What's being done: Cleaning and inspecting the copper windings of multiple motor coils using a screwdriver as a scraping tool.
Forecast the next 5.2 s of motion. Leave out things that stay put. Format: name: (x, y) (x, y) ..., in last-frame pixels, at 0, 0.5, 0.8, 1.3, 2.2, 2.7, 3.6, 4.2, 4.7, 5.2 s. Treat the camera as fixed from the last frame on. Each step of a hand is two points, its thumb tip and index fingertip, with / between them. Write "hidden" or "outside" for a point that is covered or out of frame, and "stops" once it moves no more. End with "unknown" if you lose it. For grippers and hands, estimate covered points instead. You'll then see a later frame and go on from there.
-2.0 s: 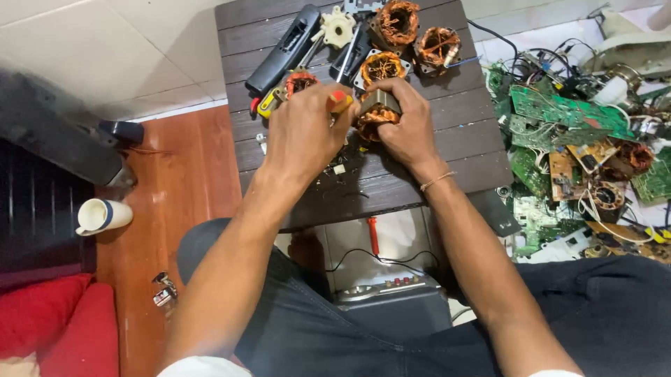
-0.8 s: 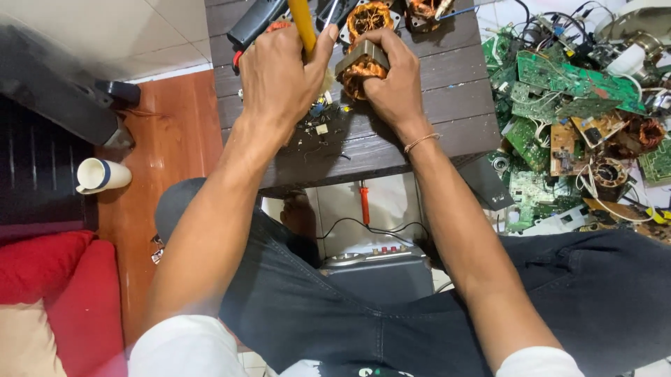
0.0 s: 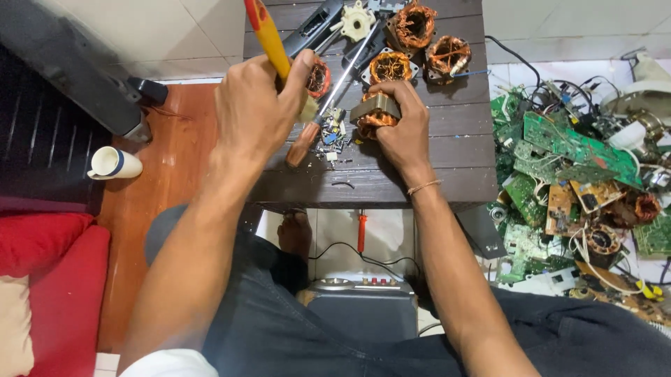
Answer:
yellow brush with red-tipped handle: (279, 58) (263, 111) (276, 113) (305, 107) (296, 111) (327, 115) (340, 119) (342, 128) stops
grey motor stator with copper windings: (375, 114) (376, 108) (377, 106) (374, 119) (368, 141) (373, 150) (383, 141) (386, 144) (383, 146) (388, 148)
left hand: (311, 55)/(282, 104) (300, 114)/(266, 150) (310, 118)/(271, 149) (328, 105)/(319, 114) (313, 118)/(304, 124) (346, 120)/(347, 117) (344, 130)/(355, 112) (340, 140)/(347, 120) (343, 142)/(354, 127) (346, 140)/(358, 120)
right hand: (380, 120)/(372, 93) (382, 115)/(373, 86) (383, 111)/(376, 84) (365, 133)/(366, 94) (376, 172)/(363, 120) (387, 173)/(375, 139) (386, 164)/(378, 130) (387, 165)/(382, 138) (381, 164)/(381, 141) (387, 165)/(381, 139)

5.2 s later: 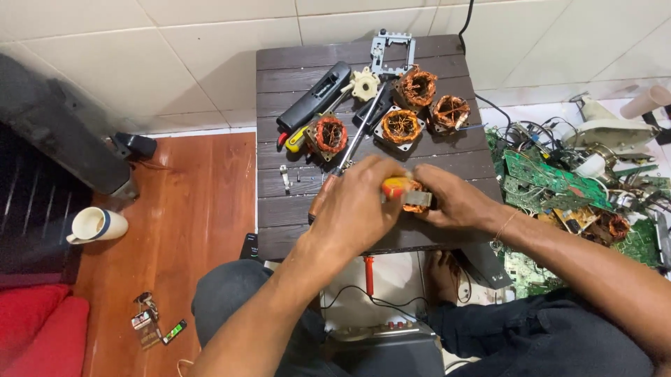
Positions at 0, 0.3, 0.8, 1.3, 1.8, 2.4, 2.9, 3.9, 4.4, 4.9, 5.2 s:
yellow brush with red-tipped handle: (397, 186) (406, 186) (402, 183) (409, 189) (408, 189) (399, 186) (384, 176) (384, 170) (395, 173) (400, 175) (405, 181)
grey motor stator with copper windings: (415, 197) (419, 196) (417, 195) (420, 195) (421, 198) (415, 197) (410, 196) (416, 180) (419, 185) (420, 190) (425, 188)
left hand: (399, 198)/(407, 179) (406, 199)/(412, 186) (396, 190)/(398, 185) (404, 202)/(410, 187) (411, 196)/(417, 182) (396, 194)/(404, 183) (386, 186)/(387, 183) (387, 174)/(386, 172) (401, 181)/(406, 174) (402, 188)/(397, 186) (407, 192)/(404, 187)
right hand: (415, 212)/(408, 189) (415, 212)/(411, 190) (415, 214)/(415, 190) (414, 212)/(415, 191) (411, 214)/(410, 191) (416, 213)/(412, 192) (418, 216)/(407, 185) (418, 203)/(411, 164) (416, 199)/(409, 169) (422, 200)/(415, 177) (422, 195)/(413, 176)

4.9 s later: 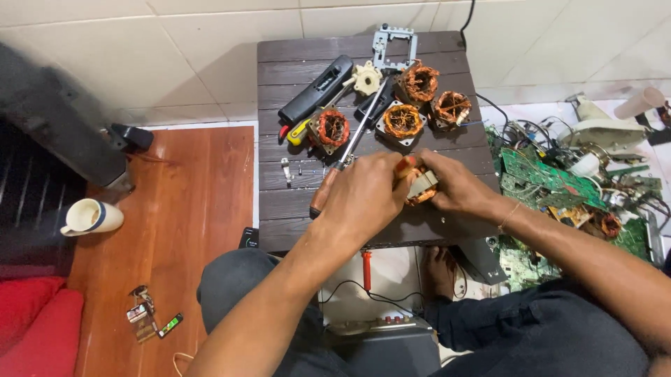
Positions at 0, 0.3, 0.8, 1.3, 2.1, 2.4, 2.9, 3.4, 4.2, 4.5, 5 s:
yellow brush with red-tipped handle: (403, 168) (407, 174) (404, 172) (401, 177) (403, 170) (405, 173) (408, 172) (387, 153) (388, 156) (396, 169) (392, 159)
left hand: (405, 181)/(400, 179) (410, 185)/(406, 180) (403, 180)/(403, 176) (397, 189)/(393, 190) (407, 178)/(407, 181) (410, 185)/(407, 183) (406, 184)/(407, 184) (397, 164)/(385, 169) (396, 163)/(391, 163) (403, 178)/(408, 168) (401, 164)/(406, 160)
right hand: (423, 195)/(416, 172) (422, 189)/(414, 171) (426, 195)/(419, 169) (428, 191)/(420, 162) (427, 190)/(420, 161) (430, 191)/(421, 161) (428, 190)/(421, 159) (434, 189)/(418, 159) (419, 189)/(402, 155) (411, 186)/(403, 158) (414, 179)/(394, 148)

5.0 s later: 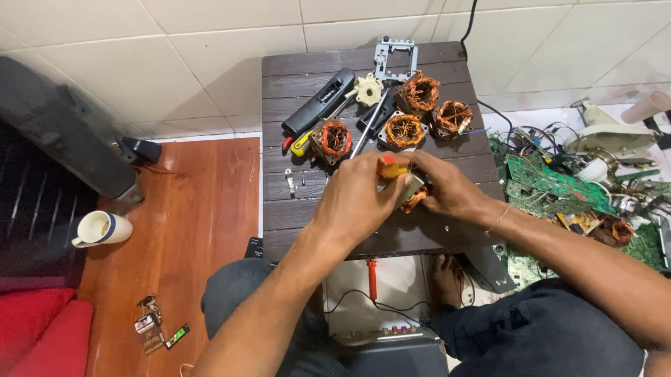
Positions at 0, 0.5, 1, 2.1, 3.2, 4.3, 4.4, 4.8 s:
left hand: (400, 174)/(406, 170) (387, 191)/(385, 187) (393, 185)/(400, 176) (406, 178)/(409, 172) (399, 191)/(393, 196) (399, 189)/(395, 191) (393, 195)/(391, 199) (400, 191)/(398, 191)
right hand: (416, 189)/(395, 158) (415, 184)/(387, 152) (414, 187)/(393, 164) (414, 189)/(404, 171) stops

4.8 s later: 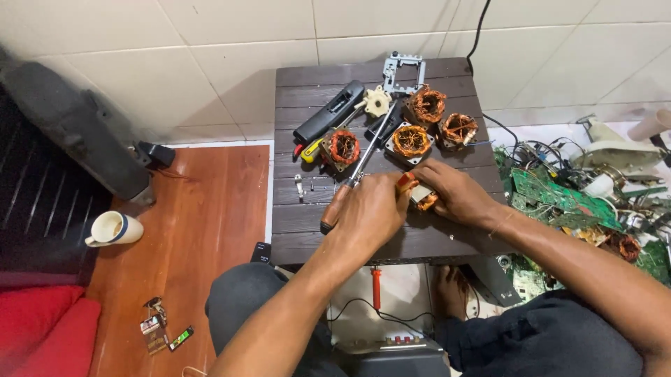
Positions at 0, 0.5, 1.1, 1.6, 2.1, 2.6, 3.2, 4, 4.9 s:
yellow brush with red-tipped handle: (405, 184) (407, 184) (397, 175) (386, 157) (388, 167) (399, 172) (402, 179) (398, 178) (407, 182)
left hand: (405, 197)/(404, 198) (408, 195)/(405, 199) (399, 189)/(394, 188) (397, 163)/(395, 160) (408, 174)/(411, 161) (403, 178)/(410, 171) (407, 186)/(404, 188) (403, 189)/(400, 196) (409, 188)/(411, 187)
right hand: (432, 198)/(411, 178) (425, 197)/(412, 179) (427, 200)/(411, 178) (435, 196)/(405, 185) (408, 199)/(408, 178) (410, 191)/(409, 175) (411, 197)/(409, 178) stops

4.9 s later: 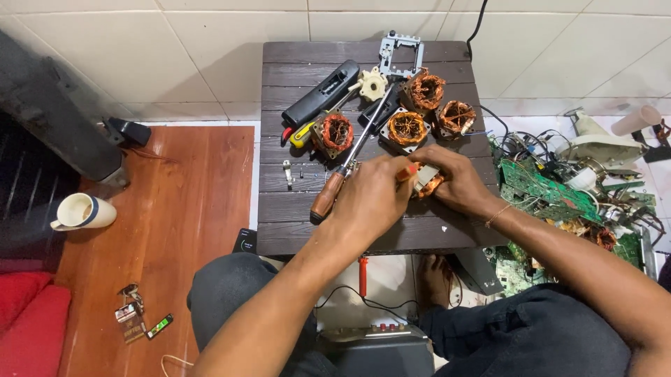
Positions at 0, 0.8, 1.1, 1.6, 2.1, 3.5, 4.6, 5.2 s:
yellow brush with red-tipped handle: (406, 173) (398, 168) (404, 172) (407, 173) (389, 159) (405, 175) (403, 184) (404, 182)
left hand: (408, 179)/(410, 178) (396, 189)/(393, 191) (398, 190)/(399, 190) (408, 176)/(417, 168) (394, 173)/(381, 179) (409, 184)/(415, 174) (397, 198)/(394, 204) (403, 192)/(400, 199)
right hand: (410, 185)/(407, 160) (412, 186)/(409, 158) (411, 184)/(407, 157) (412, 183)/(409, 159) (433, 189)/(404, 164) (415, 189)/(409, 165) (423, 189)/(404, 162) (421, 189)/(407, 163)

